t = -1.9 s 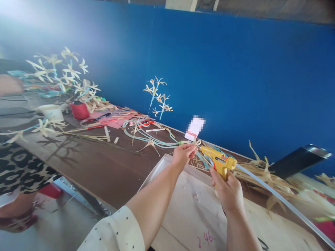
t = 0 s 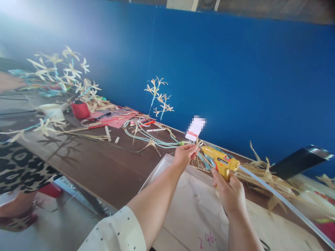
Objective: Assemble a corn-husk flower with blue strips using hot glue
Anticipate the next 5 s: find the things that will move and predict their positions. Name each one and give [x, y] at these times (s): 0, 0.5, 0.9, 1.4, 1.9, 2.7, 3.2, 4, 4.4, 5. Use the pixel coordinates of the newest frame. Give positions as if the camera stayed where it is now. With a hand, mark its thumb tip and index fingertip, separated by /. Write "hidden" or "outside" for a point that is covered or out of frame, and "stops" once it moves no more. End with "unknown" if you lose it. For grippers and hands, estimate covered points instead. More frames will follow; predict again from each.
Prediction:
yellow hot glue gun: [222, 163] [222, 163] [222, 163] [228, 164] [249, 190] [279, 228] [286, 232] stops
corn-husk flower: [199, 144] [199, 144] [198, 144] [198, 143] [198, 145] [198, 145] [196, 144] [205, 151] stops
left hand: [200, 145]/[198, 148] [200, 145]/[198, 147] [199, 144]/[198, 147] [199, 144]/[198, 146] [199, 146]/[197, 148] [199, 147]/[197, 148] [198, 145]/[197, 147] [205, 152]/[204, 153] [205, 153]/[204, 155] [204, 154]/[205, 156]

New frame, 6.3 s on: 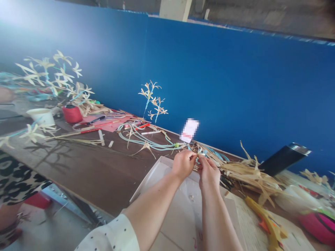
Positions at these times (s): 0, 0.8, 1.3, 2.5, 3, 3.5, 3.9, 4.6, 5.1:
corn-husk flower: [197, 155] [196, 153] [197, 153] [197, 154] [195, 150] [195, 146] stops
left hand: [196, 156]/[198, 158] [193, 154]/[196, 157] [194, 154]/[197, 156] [194, 156]/[197, 159] [194, 154]/[196, 154] [194, 150]/[194, 149] [196, 151]/[197, 149] [193, 147]/[194, 146] [197, 149]/[197, 147]
right hand: [200, 155]/[200, 157] [198, 155]/[199, 154] [198, 155]/[203, 151] [199, 154]/[206, 154] [202, 156]/[208, 152] [192, 156]/[192, 155] [196, 156]/[195, 156] [197, 155]/[196, 155] [194, 155]/[193, 155]

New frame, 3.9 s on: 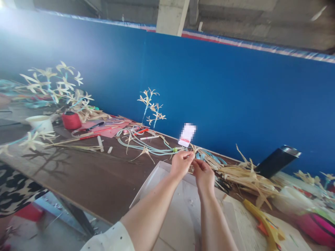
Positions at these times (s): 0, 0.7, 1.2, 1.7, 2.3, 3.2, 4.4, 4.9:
corn-husk flower: [195, 151] [196, 150] [194, 150] [195, 151] [196, 152] [193, 154] [193, 152] [189, 146]
left hand: [194, 155]/[195, 153] [191, 152]/[191, 151] [195, 153]/[195, 152] [195, 154]/[195, 153] [193, 154]/[195, 157] [194, 156]/[194, 158] [193, 154]/[192, 159] [188, 148]/[189, 149]
right hand: [194, 160]/[193, 160] [195, 159]/[194, 159] [192, 159]/[191, 159] [192, 160]/[191, 160] [193, 163]/[191, 163] [191, 165]/[190, 165] [192, 164]/[190, 163] [200, 159]/[200, 154]

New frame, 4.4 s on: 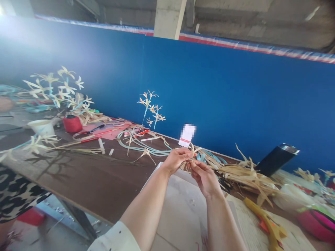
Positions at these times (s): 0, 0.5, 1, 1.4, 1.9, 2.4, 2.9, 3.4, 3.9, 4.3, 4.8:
corn-husk flower: [194, 152] [189, 146] [186, 149] [185, 151] [186, 150] [189, 149] [194, 152] [200, 155] stops
left hand: [194, 154]/[193, 159] [188, 148]/[190, 150] [186, 150]/[187, 151] [186, 149]/[186, 150] [187, 149]/[187, 150] [189, 150]/[190, 152] [194, 153]/[194, 155] [198, 158]/[198, 159] stops
right hand: [193, 164]/[191, 163] [201, 159]/[200, 154] [214, 157]/[215, 155] [218, 193]/[219, 196] [213, 189]/[214, 191] [208, 160]/[209, 160] [199, 156]/[202, 156] [205, 157]/[206, 157] stops

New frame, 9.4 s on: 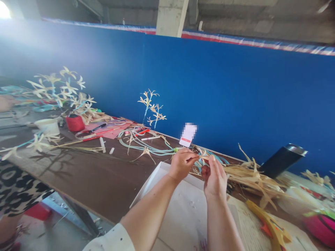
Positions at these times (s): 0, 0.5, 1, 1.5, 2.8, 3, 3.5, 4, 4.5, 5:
right hand: [211, 157]/[206, 158] [204, 158]/[205, 161] [201, 158]/[200, 160] [216, 158]/[205, 157] [196, 159]/[195, 158] stops

